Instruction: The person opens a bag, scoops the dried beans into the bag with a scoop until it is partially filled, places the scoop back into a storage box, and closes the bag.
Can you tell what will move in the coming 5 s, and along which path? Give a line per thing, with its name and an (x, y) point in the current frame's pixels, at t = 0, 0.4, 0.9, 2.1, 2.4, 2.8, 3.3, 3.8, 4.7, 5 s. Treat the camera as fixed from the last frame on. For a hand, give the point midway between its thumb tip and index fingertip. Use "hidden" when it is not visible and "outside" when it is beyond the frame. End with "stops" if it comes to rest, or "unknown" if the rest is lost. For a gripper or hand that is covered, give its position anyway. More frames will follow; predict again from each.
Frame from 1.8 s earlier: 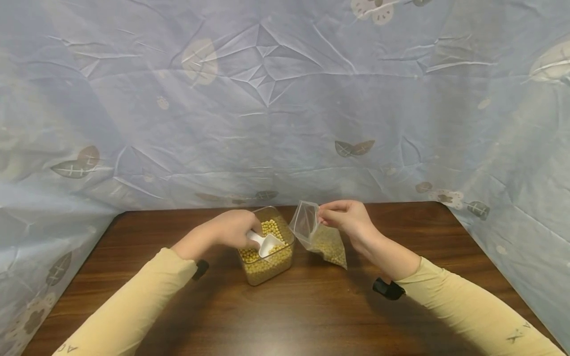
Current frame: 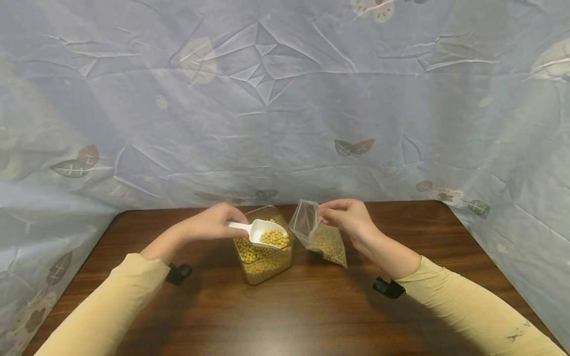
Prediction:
white plastic scoop: (262, 232) (259, 232) (256, 226) (294, 216) (294, 217) (286, 216) (269, 214) (250, 215) (258, 234) (263, 239)
left hand: (248, 234) (244, 234) (242, 229) (278, 217) (281, 217) (270, 217) (254, 219) (236, 217) (247, 228) (254, 236)

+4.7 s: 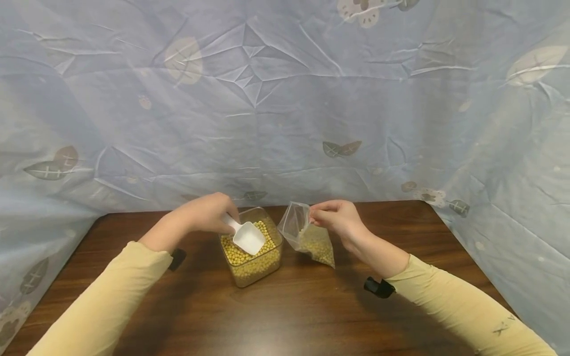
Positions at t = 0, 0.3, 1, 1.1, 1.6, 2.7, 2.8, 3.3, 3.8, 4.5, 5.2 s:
white plastic scoop: (246, 235) (252, 240) (256, 246) (256, 246) (254, 241) (251, 237) (250, 237) (240, 234) (251, 219) (284, 217) (283, 217)
left hand: (235, 229) (242, 237) (246, 247) (246, 246) (244, 243) (235, 238) (234, 238) (226, 237) (236, 222) (269, 218) (268, 216)

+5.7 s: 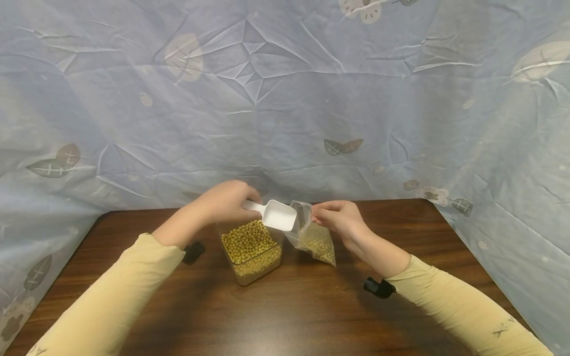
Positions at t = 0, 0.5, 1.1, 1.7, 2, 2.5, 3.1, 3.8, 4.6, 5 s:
white plastic scoop: (275, 214) (258, 212) (243, 229) (240, 231) (248, 239) (256, 242) (258, 241) (258, 237) (251, 233) (245, 230)
left hand: (259, 214) (242, 215) (228, 228) (226, 230) (237, 236) (245, 244) (245, 242) (243, 237) (234, 234) (230, 233)

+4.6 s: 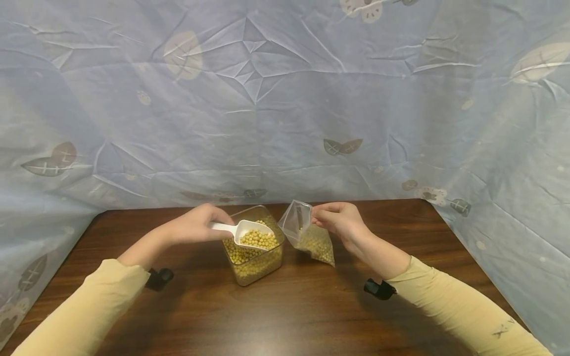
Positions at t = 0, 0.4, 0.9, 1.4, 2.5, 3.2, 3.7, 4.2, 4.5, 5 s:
white plastic scoop: (249, 233) (244, 230) (248, 223) (271, 213) (279, 213) (261, 214) (246, 223) (241, 226) (238, 231) (249, 240)
left hand: (233, 234) (229, 233) (234, 226) (255, 214) (262, 216) (245, 220) (232, 224) (228, 226) (226, 227) (240, 235)

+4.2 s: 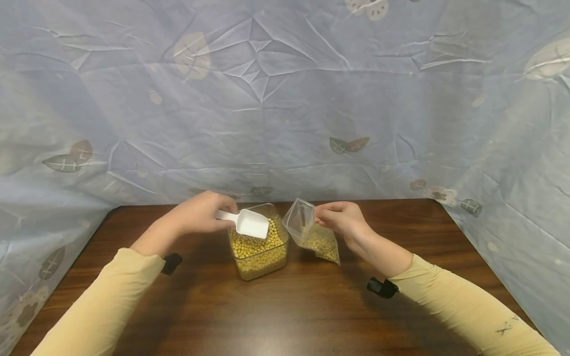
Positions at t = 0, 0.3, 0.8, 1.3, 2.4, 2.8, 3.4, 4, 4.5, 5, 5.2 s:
white plastic scoop: (248, 222) (244, 227) (255, 237) (260, 240) (263, 234) (257, 233) (251, 229) (255, 220) (282, 211) (290, 214) (286, 212)
left hand: (235, 222) (232, 224) (246, 231) (252, 241) (251, 234) (244, 233) (236, 231) (242, 224) (268, 213) (276, 214) (271, 214)

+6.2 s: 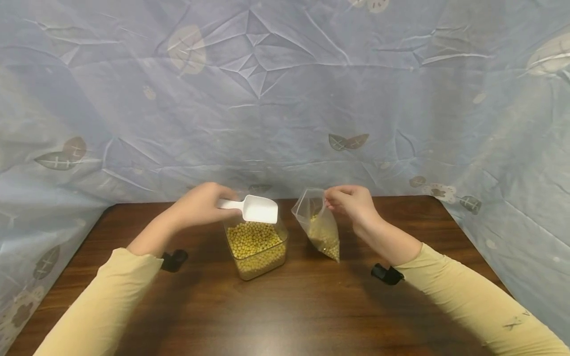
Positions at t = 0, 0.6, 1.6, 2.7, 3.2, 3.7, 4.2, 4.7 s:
white plastic scoop: (255, 208) (246, 219) (253, 235) (259, 239) (262, 236) (260, 234) (251, 230) (245, 228)
left hand: (240, 210) (231, 219) (244, 233) (251, 241) (250, 238) (246, 234) (236, 230) (230, 232)

